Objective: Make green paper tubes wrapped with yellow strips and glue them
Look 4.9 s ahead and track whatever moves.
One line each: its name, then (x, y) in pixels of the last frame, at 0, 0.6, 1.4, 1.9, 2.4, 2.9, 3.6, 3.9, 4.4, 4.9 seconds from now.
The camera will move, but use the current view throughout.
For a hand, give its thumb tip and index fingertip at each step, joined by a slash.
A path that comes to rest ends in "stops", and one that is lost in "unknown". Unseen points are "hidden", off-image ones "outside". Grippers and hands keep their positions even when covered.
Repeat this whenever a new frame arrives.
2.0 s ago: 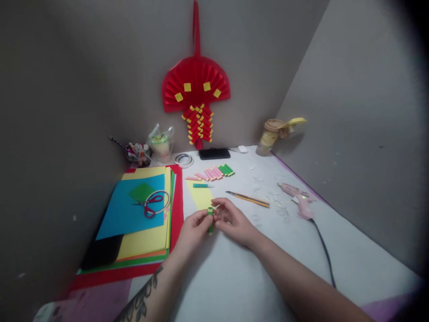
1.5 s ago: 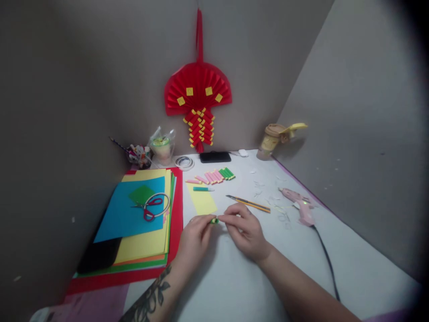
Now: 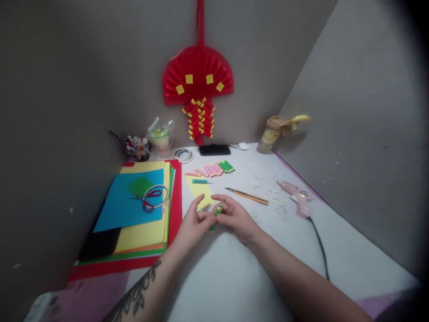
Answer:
green paper tube with yellow strips: (215, 219) (216, 228) (216, 227) (217, 225) (219, 224) (219, 223) (218, 217) (214, 209) (216, 213) (215, 214)
left hand: (214, 213)/(204, 197) (202, 210)/(206, 209) (201, 211)/(203, 215) (200, 211)/(206, 210) (198, 213)/(206, 214) (201, 213)/(204, 208) (215, 215)/(210, 210) (215, 216)/(209, 208) (213, 218)/(216, 213) (214, 219)/(217, 216)
right hand: (216, 219)/(213, 199) (214, 230)/(207, 210) (214, 230)/(206, 208) (216, 226)/(209, 203) (216, 224)/(210, 200) (216, 223)/(211, 200) (217, 217)/(213, 196) (219, 213)/(218, 196) (222, 211)/(223, 210) (222, 214)/(224, 214)

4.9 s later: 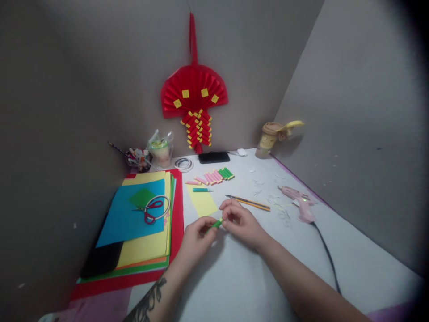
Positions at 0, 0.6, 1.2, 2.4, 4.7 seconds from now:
red-handled scissors: (148, 211) (148, 211) (148, 211) (148, 211) (205, 205)
right hand: (224, 223)/(225, 223) (224, 224)/(225, 224) (222, 225)/(217, 214) (224, 220)/(218, 220) (198, 212)/(207, 214)

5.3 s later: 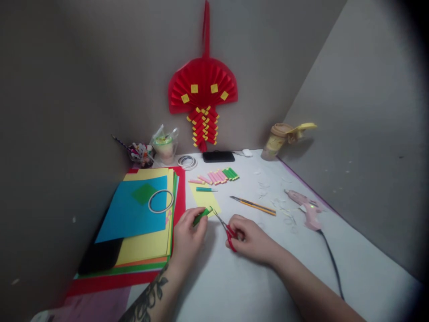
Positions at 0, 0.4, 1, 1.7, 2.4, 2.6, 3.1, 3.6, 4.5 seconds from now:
green paper tube with yellow strips: (202, 216) (206, 217) (206, 217) (206, 215) (206, 215) (206, 215) (202, 214) (208, 209) (199, 214)
red-handled scissors: (226, 228) (227, 229) (225, 228) (226, 229) (226, 229) (226, 229) (231, 222) stops
left hand: (204, 217)/(205, 210) (207, 221)/(210, 213) (206, 221)/(209, 213) (205, 220)/(208, 213) (205, 220)/(208, 213) (205, 220)/(208, 213) (204, 218)/(202, 208) (205, 213)/(204, 205) (200, 210)/(198, 205)
right hand: (231, 240)/(239, 239) (230, 241)/(238, 239) (229, 239)/(238, 240) (231, 242)/(239, 241) (230, 242)/(238, 242) (229, 241)/(238, 243) (229, 231)/(239, 233) (229, 233)/(236, 232) (231, 229)/(233, 231)

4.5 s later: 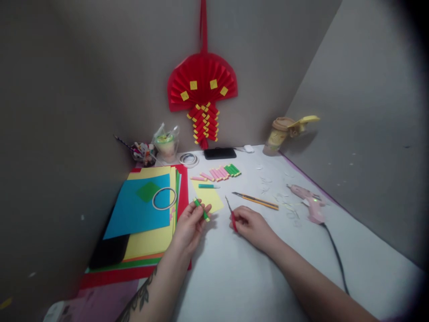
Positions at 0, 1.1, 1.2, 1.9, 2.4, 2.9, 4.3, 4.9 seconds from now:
green paper tube with yellow strips: (202, 210) (198, 208) (203, 210) (214, 215) (215, 217) (211, 215) (221, 216) (226, 218)
red-handled scissors: (232, 216) (212, 235) stops
left hand: (203, 206)/(200, 201) (198, 206)/(194, 202) (203, 209)/(198, 205) (219, 217)/(211, 212) (222, 219)/(217, 214) (219, 217)/(213, 213) (224, 220)/(226, 219) (231, 230)/(235, 224)
right hand: (233, 224)/(236, 226) (222, 227)/(224, 235) (223, 223)/(223, 225) (227, 220)/(230, 222) (225, 220)/(232, 223) (227, 216)/(230, 222) (224, 223)/(228, 222) (229, 217)/(233, 214)

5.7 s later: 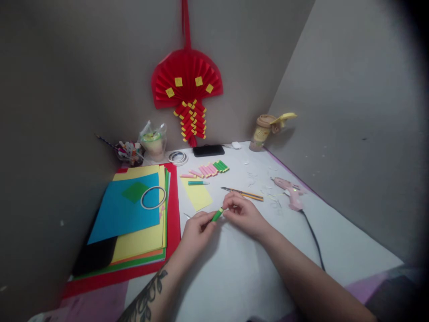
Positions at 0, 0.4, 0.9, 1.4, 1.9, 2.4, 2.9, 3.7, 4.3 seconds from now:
green paper tube with yellow strips: (217, 216) (218, 217) (215, 207) (216, 208) (217, 201) (231, 160) (224, 163) stops
red-handled scissors: (198, 225) (198, 225) (198, 225) (198, 225) (198, 225) (198, 225) (198, 225) (198, 225) (207, 228)
left hand: (217, 222)/(223, 213) (217, 222)/(223, 214) (208, 214)/(210, 208) (208, 214)/(208, 209) (202, 212)/(203, 205) (198, 210)/(201, 208) (199, 208)/(201, 208) (186, 203)/(188, 197) (203, 244)/(206, 245)
right hand: (224, 212)/(224, 211) (225, 213)/(225, 214) (228, 206)/(228, 201) (225, 208)/(225, 205) (229, 203)/(230, 201) (237, 162)/(235, 161) (234, 165)/(228, 164) (242, 192)/(240, 192) (239, 206)/(236, 204)

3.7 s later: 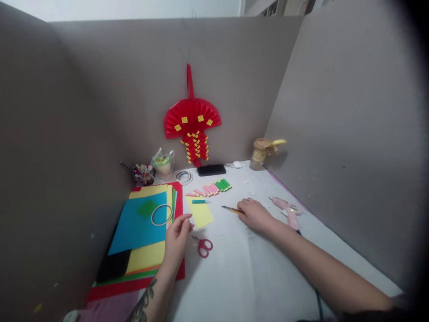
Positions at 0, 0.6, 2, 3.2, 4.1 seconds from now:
red-handled scissors: (201, 244) (203, 245) (234, 242) (234, 248) (234, 249)
yellow pencil and craft knife: (240, 212) (244, 214) (250, 222) stops
left hand: (190, 221)/(192, 215) (205, 259)/(207, 261) (231, 240)/(227, 253) (231, 246)/(234, 258) (231, 247)/(233, 261)
right hand: (241, 211)/(239, 211) (238, 225)/(235, 222) (232, 229)/(235, 229) (235, 236)/(235, 235) (264, 200)/(260, 201)

